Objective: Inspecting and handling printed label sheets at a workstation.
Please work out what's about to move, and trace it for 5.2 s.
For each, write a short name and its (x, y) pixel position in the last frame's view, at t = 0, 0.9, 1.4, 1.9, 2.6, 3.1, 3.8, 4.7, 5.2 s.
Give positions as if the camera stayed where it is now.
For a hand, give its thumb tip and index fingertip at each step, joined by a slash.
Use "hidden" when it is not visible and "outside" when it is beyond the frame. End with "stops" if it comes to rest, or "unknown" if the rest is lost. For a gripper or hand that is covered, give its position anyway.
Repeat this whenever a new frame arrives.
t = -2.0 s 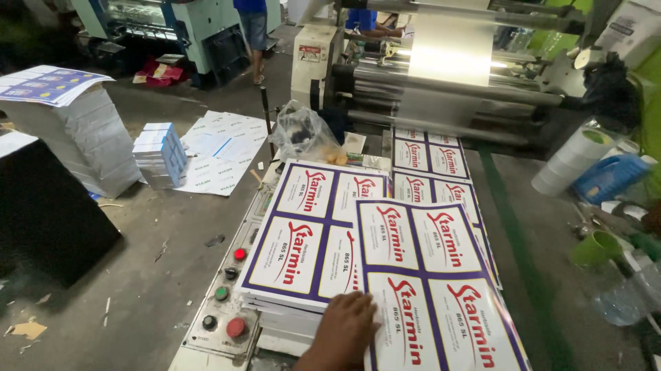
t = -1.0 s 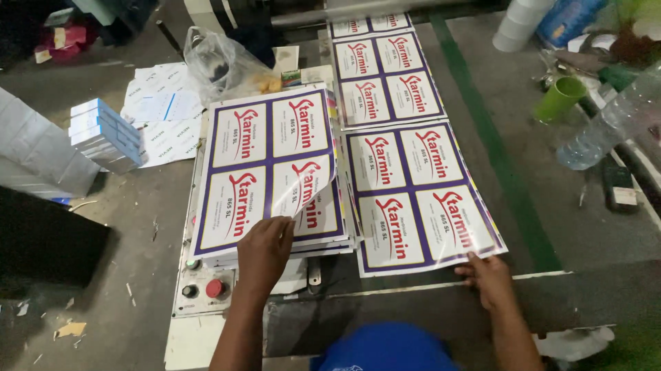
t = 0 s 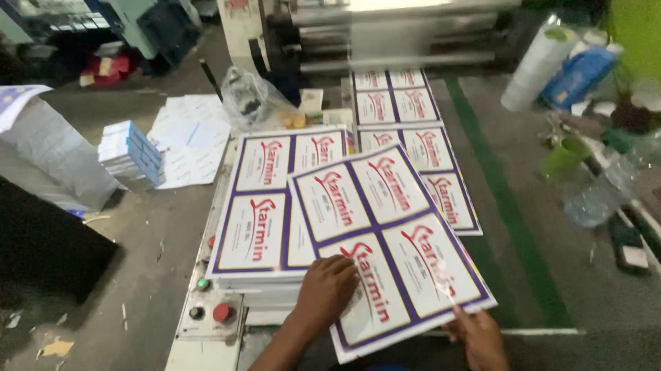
Starmin label sheet: (377, 231) (434, 257) (408, 115) stops
Starmin label sheet: (284, 191) (304, 192) (305, 202) (343, 227) (434, 264) (429, 263) (397, 107) stops
Starmin label sheet: hidden hidden hidden (280, 197) (280, 197) (299, 194) (331, 208) (428, 257) (431, 259)
Starmin label sheet: hidden hidden hidden hidden hidden hidden (238, 216) (238, 216) (298, 203)
left hand: (359, 286)/(356, 273) (314, 260)/(312, 258) (317, 267)/(314, 263) (409, 325)/(404, 313) (321, 284)/(315, 257) (300, 247)/(295, 247) (357, 291)/(357, 280) (319, 284)/(315, 267) (318, 266)/(315, 263)
right hand: (455, 308)/(451, 304) (500, 353)/(496, 349) (481, 304)/(478, 303) (423, 306)/(418, 309) (514, 353)/(510, 350) (500, 353)/(495, 349) (446, 323)/(439, 312) (503, 343)/(501, 337) (506, 362)/(506, 358)

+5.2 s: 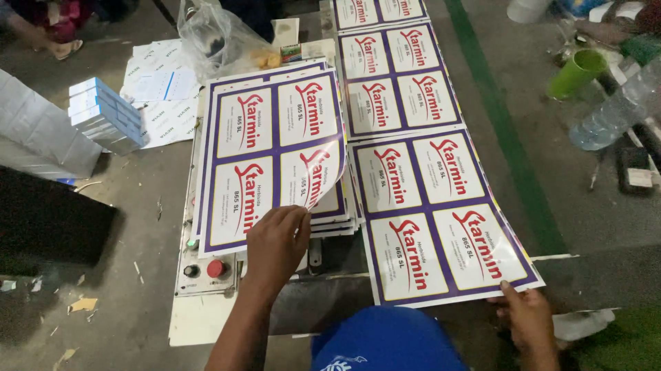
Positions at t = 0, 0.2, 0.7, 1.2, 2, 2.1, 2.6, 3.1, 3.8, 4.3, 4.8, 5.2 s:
Starmin label sheet: (426, 206) (424, 197) (393, 85) (393, 85) (393, 85) (393, 85) (393, 85) (393, 85) (393, 85) (393, 85) hidden hidden
Starmin label sheet: (276, 153) (276, 153) (289, 165) (338, 186) (435, 208) (432, 207) (419, 186) (376, 27) stops
Starmin label sheet: hidden hidden (218, 161) (218, 161) (268, 149) (268, 146) (285, 160) (314, 210) (410, 194) (443, 211) (419, 192) outside
Starmin label sheet: hidden hidden hidden hidden hidden hidden (221, 157) (221, 157) (221, 157) (274, 146) (283, 156) (287, 172)
left hand: (307, 218)/(304, 215) (307, 218)/(304, 214) (336, 240)/(334, 234) (388, 264)/(384, 245) (304, 210)/(300, 205) (296, 204)/(293, 200) (319, 219)/(317, 217) (394, 262)/(391, 256) (321, 232)/(310, 205) (298, 208)/(295, 206) (314, 221)/(311, 220) (341, 246)/(339, 241)
right hand: (504, 286)/(504, 282) (491, 270)/(491, 265) (465, 261)/(464, 250) (429, 253)/(424, 247) (517, 284)/(514, 281) (515, 286)/(511, 283) (486, 253)/(482, 253) (436, 266)/(426, 255) (484, 267)/(480, 264) (509, 290)/(506, 285) (485, 261)/(483, 259) (467, 259)/(461, 252)

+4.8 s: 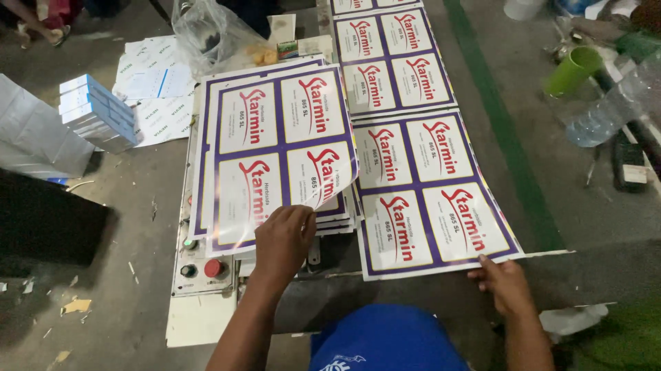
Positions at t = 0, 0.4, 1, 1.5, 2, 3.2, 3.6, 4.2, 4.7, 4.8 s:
Starmin label sheet: (418, 185) outside stops
Starmin label sheet: (283, 148) (288, 164) (358, 184) (430, 198) (427, 202) (370, 55) stops
Starmin label sheet: hidden (259, 140) (259, 140) (259, 140) (265, 137) (313, 188) (364, 190) (418, 192) (409, 178) (411, 174)
Starmin label sheet: hidden hidden hidden hidden hidden (219, 132) (219, 132) (219, 132) (247, 140) (256, 143)
left hand: (311, 217)/(309, 216) (339, 242)/(337, 237) (355, 241)/(352, 231) (314, 220)/(311, 204) (290, 192)/(283, 193) (390, 265)/(383, 250) (323, 228)/(309, 199) (292, 210)/(287, 207) (268, 193)/(262, 192) (265, 194)/(261, 191)
right hand: (481, 257)/(479, 254) (464, 254)/(458, 248) (443, 257)/(438, 256) (506, 275)/(502, 270) (497, 279)/(494, 276) (427, 235)/(422, 228) unknown

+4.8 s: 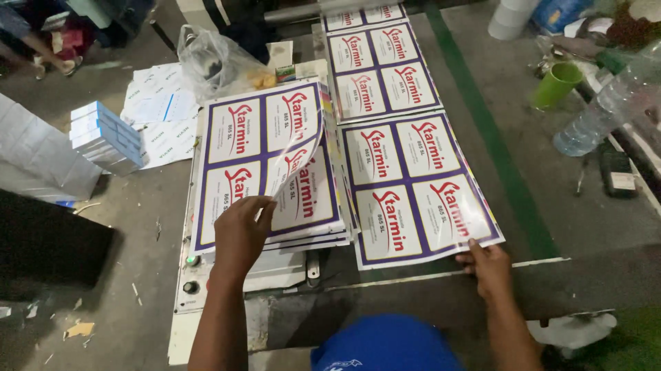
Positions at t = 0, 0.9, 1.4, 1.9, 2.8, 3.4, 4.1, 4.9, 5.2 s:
Starmin label sheet: (410, 182) (397, 111) (397, 111) (397, 111) (397, 111) (397, 111) (397, 111) hidden hidden
Starmin label sheet: (265, 156) (331, 189) (411, 196) (424, 206) (367, 43) stops
Starmin label sheet: hidden (259, 143) (259, 143) (278, 146) (340, 178) (414, 185) (421, 205) (354, 44) (354, 44)
Starmin label sheet: hidden hidden hidden hidden (262, 150) (262, 150) (273, 144) (304, 181) (342, 178)
Starmin label sheet: hidden hidden hidden hidden hidden hidden hidden (238, 213) (268, 187)
left hand: (273, 205)/(269, 203) (381, 267)/(380, 250) (312, 236)/(306, 215) (306, 225)/(302, 222) (389, 274)/(384, 265) (318, 236)/(312, 215) (291, 205)/(284, 206) (384, 264)/(381, 255) (390, 274)/(385, 256)
right hand: (473, 242)/(471, 241) (414, 259)/(409, 258) (493, 272)/(490, 266) (495, 281)/(493, 276) (404, 266)/(398, 262) (476, 271)/(473, 268) (488, 286)/(486, 285) (420, 266)/(412, 257) (424, 252)/(421, 247)

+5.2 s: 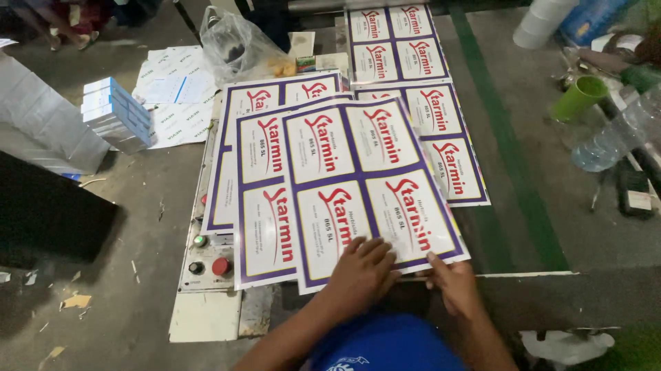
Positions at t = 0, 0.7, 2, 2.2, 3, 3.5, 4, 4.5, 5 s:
Starmin label sheet: (362, 177) (443, 218) (392, 36) stops
Starmin label sheet: (281, 179) (284, 151) (322, 197) (326, 201) (445, 214) (391, 213) (398, 30) stops
Starmin label sheet: (253, 105) (253, 105) (253, 105) (253, 105) (253, 105) (237, 153) (229, 146) (311, 194) (413, 196)
left hand: (397, 276)/(393, 258) (321, 243)/(320, 222) (390, 260)/(387, 252) (401, 273)/(397, 262) (311, 232)/(304, 214) (295, 221)/(293, 224) (264, 180)/(258, 183) (382, 272)/(370, 262) (335, 242)/(326, 225)
right hand: (430, 257)/(428, 251) (511, 300)/(509, 297) (401, 280)/(398, 266) (395, 276)/(389, 266) (488, 291)/(486, 284) (481, 285)/(480, 282) (479, 261)/(476, 255) (390, 261)/(383, 251) (453, 273)/(450, 268)

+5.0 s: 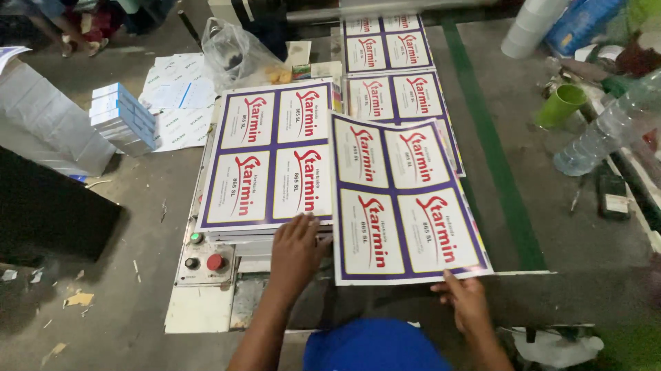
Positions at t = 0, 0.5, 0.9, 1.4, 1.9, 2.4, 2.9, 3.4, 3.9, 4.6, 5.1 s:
Starmin label sheet: (395, 192) (425, 216) (417, 192) (394, 141) stops
Starmin label sheet: (274, 146) (274, 146) (279, 150) (272, 149) (267, 140) (336, 174) (420, 200) (409, 172) (395, 90) stops
Starmin label sheet: hidden hidden hidden hidden (264, 139) (264, 139) (264, 139) (282, 141) (289, 135) (380, 194) (424, 213)
Starmin label sheet: hidden hidden hidden hidden hidden hidden hidden hidden (222, 153) (222, 153) (278, 150)
left hand: (329, 242)/(320, 225) (299, 234)/(295, 222) (293, 226)/(292, 224) (273, 196)/(270, 197) (285, 196)/(283, 189) (367, 256)/(364, 241) (298, 234)/(294, 221) (284, 220)/(282, 216) (326, 235)/(325, 224) (329, 244)/(318, 224) (299, 228)/(297, 221)
right hand: (445, 274)/(442, 269) (475, 301)/(473, 298) (458, 264)/(457, 262) (459, 265)/(457, 257) (413, 256)/(409, 245) (412, 257)/(407, 254) (484, 287)/(480, 282) (459, 245)/(456, 241) (430, 256)/(428, 248) (461, 272)/(457, 270) (497, 293)/(494, 292)

